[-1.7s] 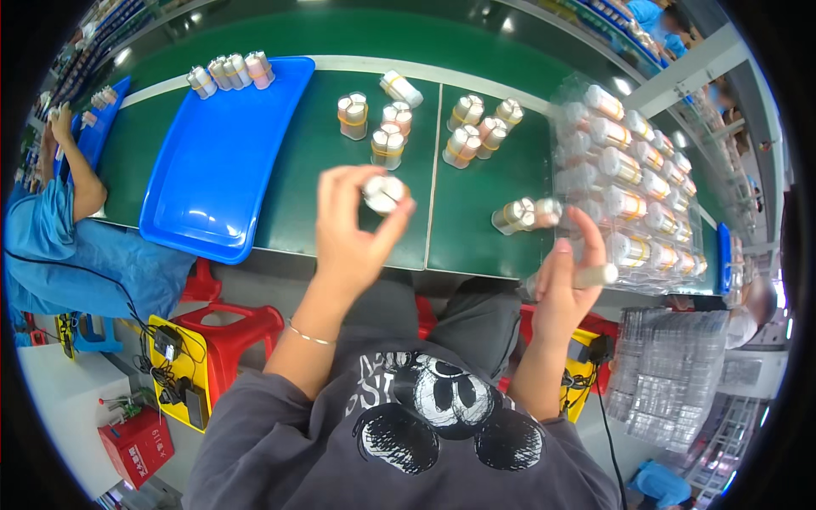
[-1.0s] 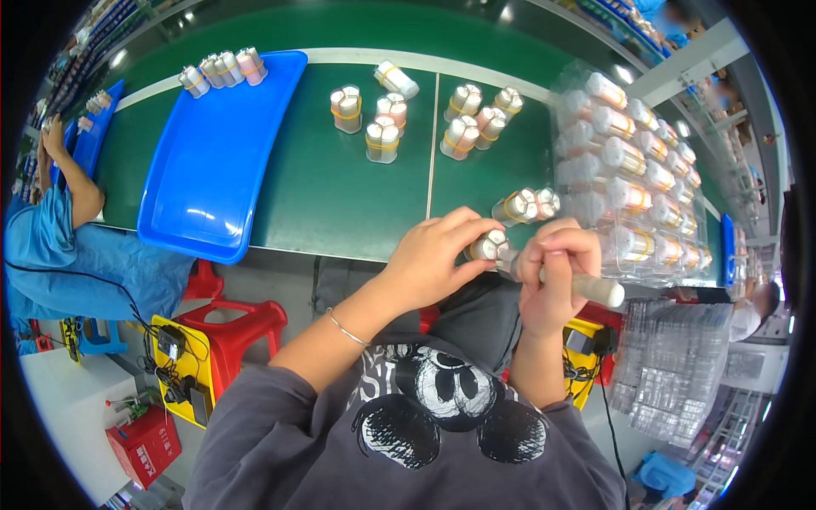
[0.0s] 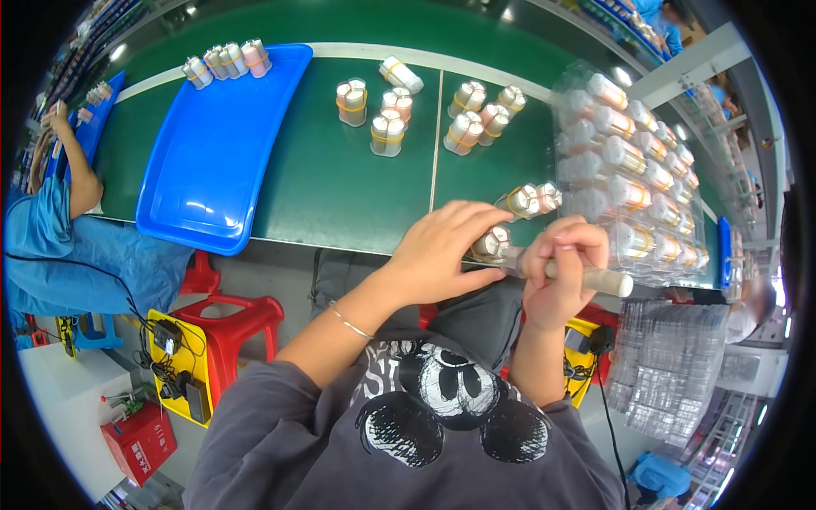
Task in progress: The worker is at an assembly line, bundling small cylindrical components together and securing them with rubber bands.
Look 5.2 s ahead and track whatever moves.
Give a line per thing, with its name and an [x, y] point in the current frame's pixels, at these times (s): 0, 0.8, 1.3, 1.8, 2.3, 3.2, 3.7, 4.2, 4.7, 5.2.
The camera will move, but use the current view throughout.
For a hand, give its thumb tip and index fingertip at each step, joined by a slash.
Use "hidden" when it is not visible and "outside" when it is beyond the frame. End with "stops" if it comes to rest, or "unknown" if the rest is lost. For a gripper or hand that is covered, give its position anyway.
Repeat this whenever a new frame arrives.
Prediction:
knife with pale wrapped handle: [576, 274] [574, 275] [583, 255] [559, 256] [540, 253] [562, 259] [582, 273] [557, 264] [570, 281] [571, 278]
rubber-banded bundle of tubes: [491, 244] [489, 246] [479, 242] [486, 252] [518, 231] [512, 222] stops
rubber-banded bundle of tubes: [388, 134] [388, 134] [388, 134] [388, 134] [394, 135] [479, 232] [475, 235] stops
left hand: [492, 267]/[503, 222] [487, 262]/[487, 232] [486, 249]/[479, 226] [445, 201]/[448, 174] [406, 151]/[393, 116] [473, 252]/[484, 213] [480, 254]/[474, 217] [475, 252]/[475, 214] [478, 256]/[470, 226] [477, 253]/[470, 224]
right hand: [559, 242]/[558, 238] [554, 241]/[552, 240] [561, 230]/[555, 213] [511, 247]/[513, 229] [527, 249]/[525, 215] [562, 219]/[546, 207] [601, 237]/[581, 221] [549, 222]/[530, 221] [586, 249]/[567, 237] [587, 244]/[571, 234]

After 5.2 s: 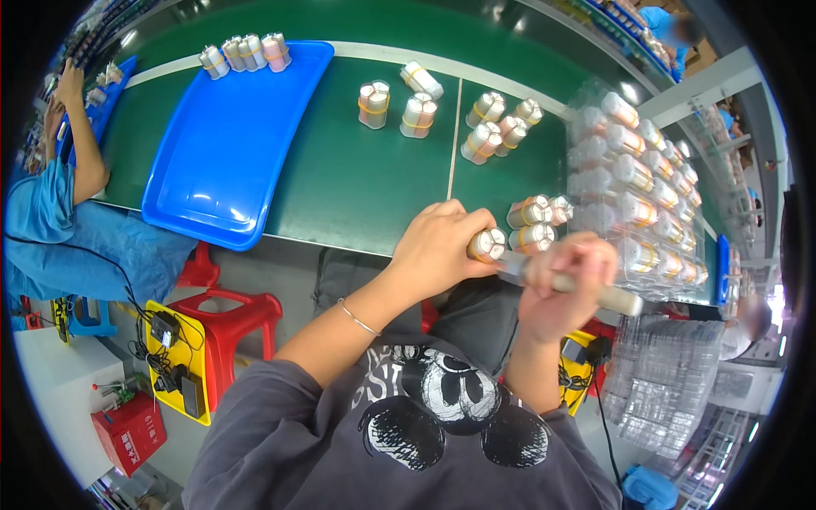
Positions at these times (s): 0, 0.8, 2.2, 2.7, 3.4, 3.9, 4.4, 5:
knife with pale wrapped handle: [584, 289] [564, 267] [581, 275] [594, 285] [596, 298] [571, 291] [600, 286] [539, 258]
rubber-banded bundle of tubes: [487, 246] [519, 234] [519, 209] stops
rubber-banded bundle of tubes: [481, 143] [481, 143] [487, 250] [482, 249] [481, 250] [481, 247] [477, 245] [484, 263]
left hand: [489, 260]/[483, 232] [454, 170]/[450, 143] [473, 270]/[499, 231] [485, 273]/[497, 232] [481, 272]/[493, 232] [482, 267]/[494, 235] [491, 268]/[485, 236] [465, 213]/[480, 216]
right hand: [600, 258]/[585, 247] [527, 255]/[533, 229] [552, 254]/[554, 228] [588, 258]/[593, 240] [589, 266]/[587, 263] [560, 258]/[558, 255] [604, 252]/[600, 240] [490, 255]/[497, 240]

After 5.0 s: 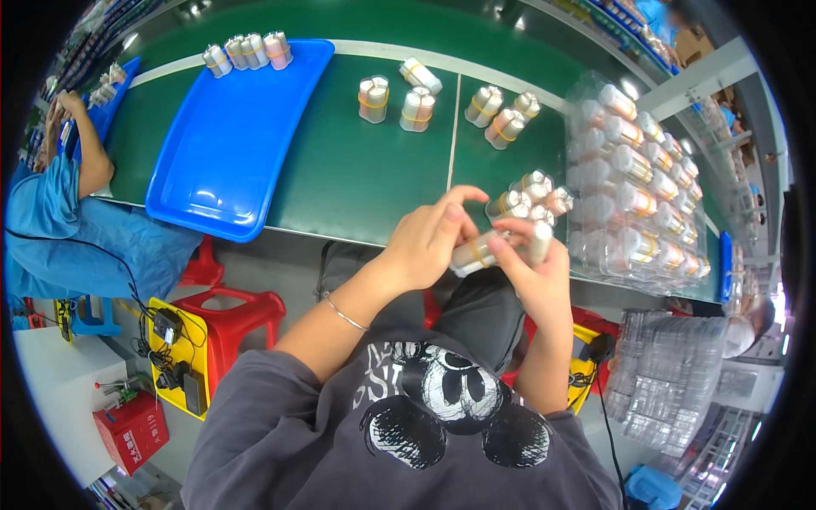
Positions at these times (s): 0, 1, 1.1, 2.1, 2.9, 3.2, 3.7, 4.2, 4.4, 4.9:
knife with pale wrapped handle: [538, 247] [545, 263] [545, 263] [579, 263] [582, 269] [580, 268] [593, 269] [572, 267] [561, 269] [553, 236]
rubber-banded bundle of tubes: [482, 252] [515, 220] stops
rubber-banded bundle of tubes: [417, 110] [417, 110] [423, 123] [479, 239] [475, 239] [475, 239] [474, 237] [473, 239] [472, 240] [446, 223]
left hand: [461, 202]/[478, 208] [432, 133]/[421, 106] [436, 132]/[424, 102] [473, 264]/[495, 230] [483, 262]/[488, 228] [480, 263]/[486, 231] [476, 268]/[489, 225] [475, 261]/[480, 234] [474, 260]/[478, 234] [388, 159]/[471, 184]
right hand: [489, 245]/[495, 231] [522, 244]/[542, 207] [523, 244]/[544, 209] [559, 246]/[551, 226] [574, 243]/[564, 228] [566, 246]/[555, 238] [589, 246]/[576, 237] [555, 241]/[545, 232] [530, 240]/[521, 234] [510, 218]/[505, 200]

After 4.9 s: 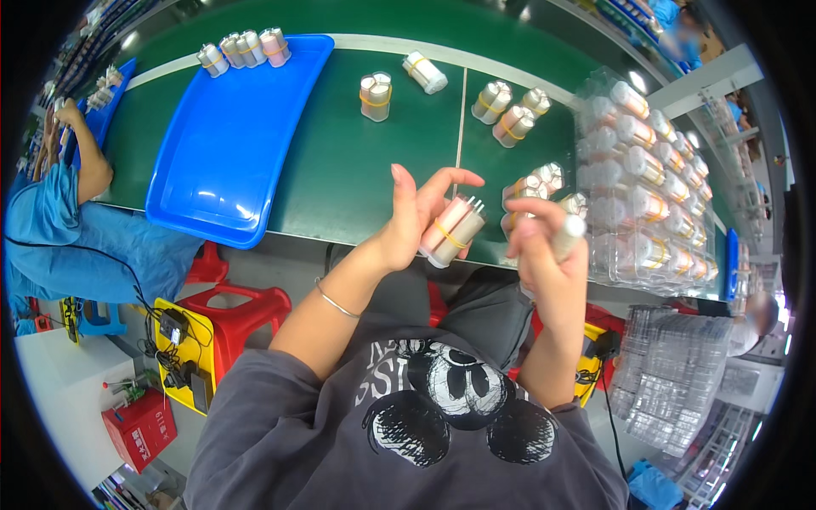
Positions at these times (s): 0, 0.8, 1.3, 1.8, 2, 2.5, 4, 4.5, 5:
knife with pale wrapped handle: [561, 245] [518, 229] [592, 279] [564, 271] [585, 274] [567, 277] [565, 290] [551, 251] [597, 305]
rubber-banded bundle of tubes: [451, 231] [495, 207] stops
rubber-banded bundle of tubes: [375, 97] [376, 95] [473, 232] [474, 234] [474, 235] [472, 236] [472, 236] [461, 245] [542, 262]
left hand: [390, 166]/[476, 187] [387, 114]/[375, 73] [468, 255]/[476, 216] [470, 253]/[477, 216] [475, 261]/[484, 219] [470, 256]/[463, 222] [472, 254]/[461, 221] [428, 208]/[473, 248] [463, 226]/[451, 165]
right hand: [517, 225]/[512, 205] [512, 228]/[506, 187] [600, 250]/[604, 215] [544, 233]/[540, 217] [578, 242]/[580, 222] [551, 239]/[551, 223] [553, 253]/[551, 248] [522, 236]/[515, 208] [547, 293]/[577, 267]

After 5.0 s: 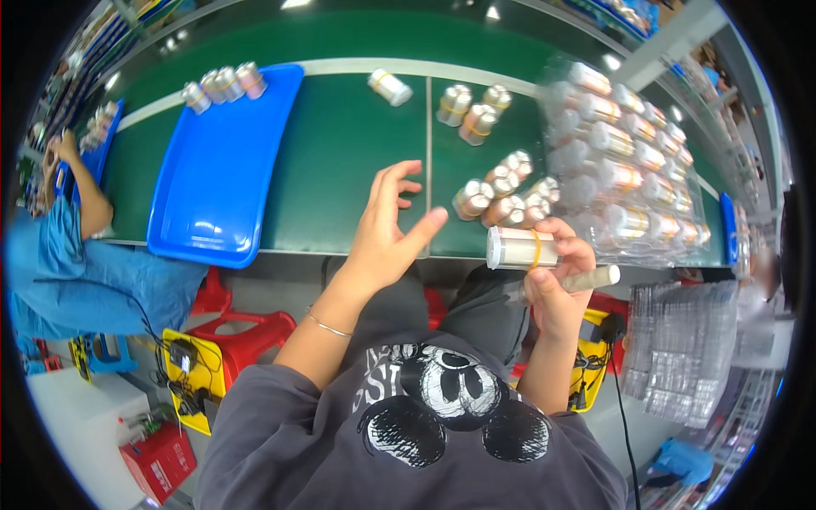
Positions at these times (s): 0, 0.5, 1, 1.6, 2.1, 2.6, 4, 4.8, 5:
knife with pale wrapped handle: [580, 282] [636, 342] [726, 279] [713, 314] [703, 371] [723, 312] [733, 328] [739, 328] [763, 351]
rubber-banded bundle of tubes: [472, 199] [458, 203] [428, 187] [713, 179] hidden hidden hidden [684, 177] [684, 177]
rubber-banded bundle of tubes: [522, 249] [599, 295] [715, 239] [696, 230] stops
clear plastic blister tray: [680, 325] [680, 325] [680, 325] [680, 325] [680, 325] [716, 342] [724, 346] [729, 354] [750, 344]
left hand: [440, 224]/[424, 169] [478, 231]/[477, 169] [445, 197]/[433, 145] [709, 197]/[718, 166] [690, 210]/[690, 204] [690, 215]/[690, 198] [703, 226]/[704, 199] [724, 295]/[723, 303] [725, 298]/[723, 305]
right hand: [529, 276]/[554, 247] [603, 318]/[630, 310] [720, 251]/[727, 249] [713, 295]/[712, 291] [707, 356]/[709, 357] [719, 303]/[719, 308] [730, 311]/[729, 313] [738, 311]/[737, 313] [766, 336]/[765, 336]

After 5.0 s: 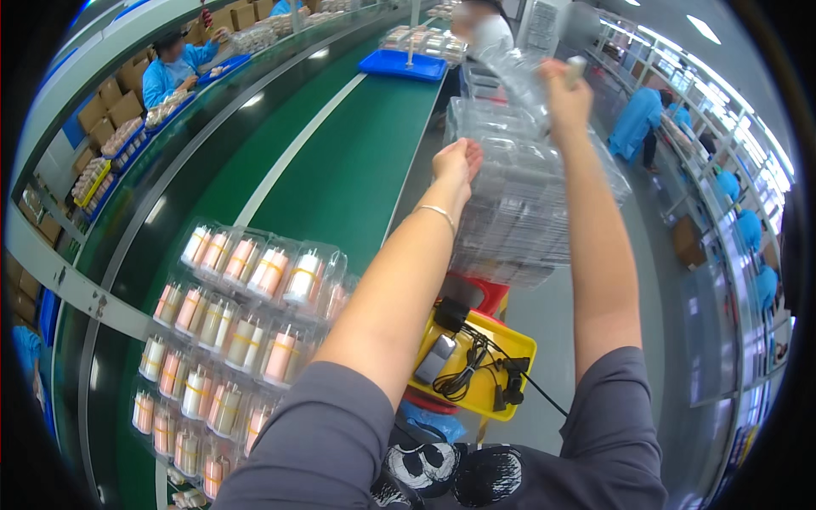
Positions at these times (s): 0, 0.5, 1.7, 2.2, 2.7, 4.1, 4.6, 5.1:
knife with pale wrapped handle: [570, 74] [746, 106] [712, 306] [561, 403] [287, 467] outside [260, 489] [262, 497]
rubber-banded bundle of tubes: outside outside outside outside outside outside [245, 499] [245, 505]
rubber-banded bundle of tubes: outside outside outside outside outside [241, 509] outside [112, 417]
rubber-banded bundle of tubes: outside outside outside outside outside [253, 507] outside [123, 427]
rubber-banded bundle of tubes: [225, 508] [225, 508] [225, 508] [225, 508] [225, 508] [234, 494] outside [106, 397]
rubber-banded bundle of tubes: [240, 501] [240, 501] [240, 501] [240, 501] [240, 501] [240, 501] [227, 489] [229, 500]
clear plastic blister tray: [548, 108] [703, 70] [592, 67] [235, 155] [136, 271] [220, 355] stops
left hand: [463, 135]/[473, 139] [455, 147]/[462, 155] [490, 270]/[465, 247] [397, 485]/[377, 470] [284, 490]/[246, 483] [269, 505]/[225, 493] outside [141, 440]/[111, 404]

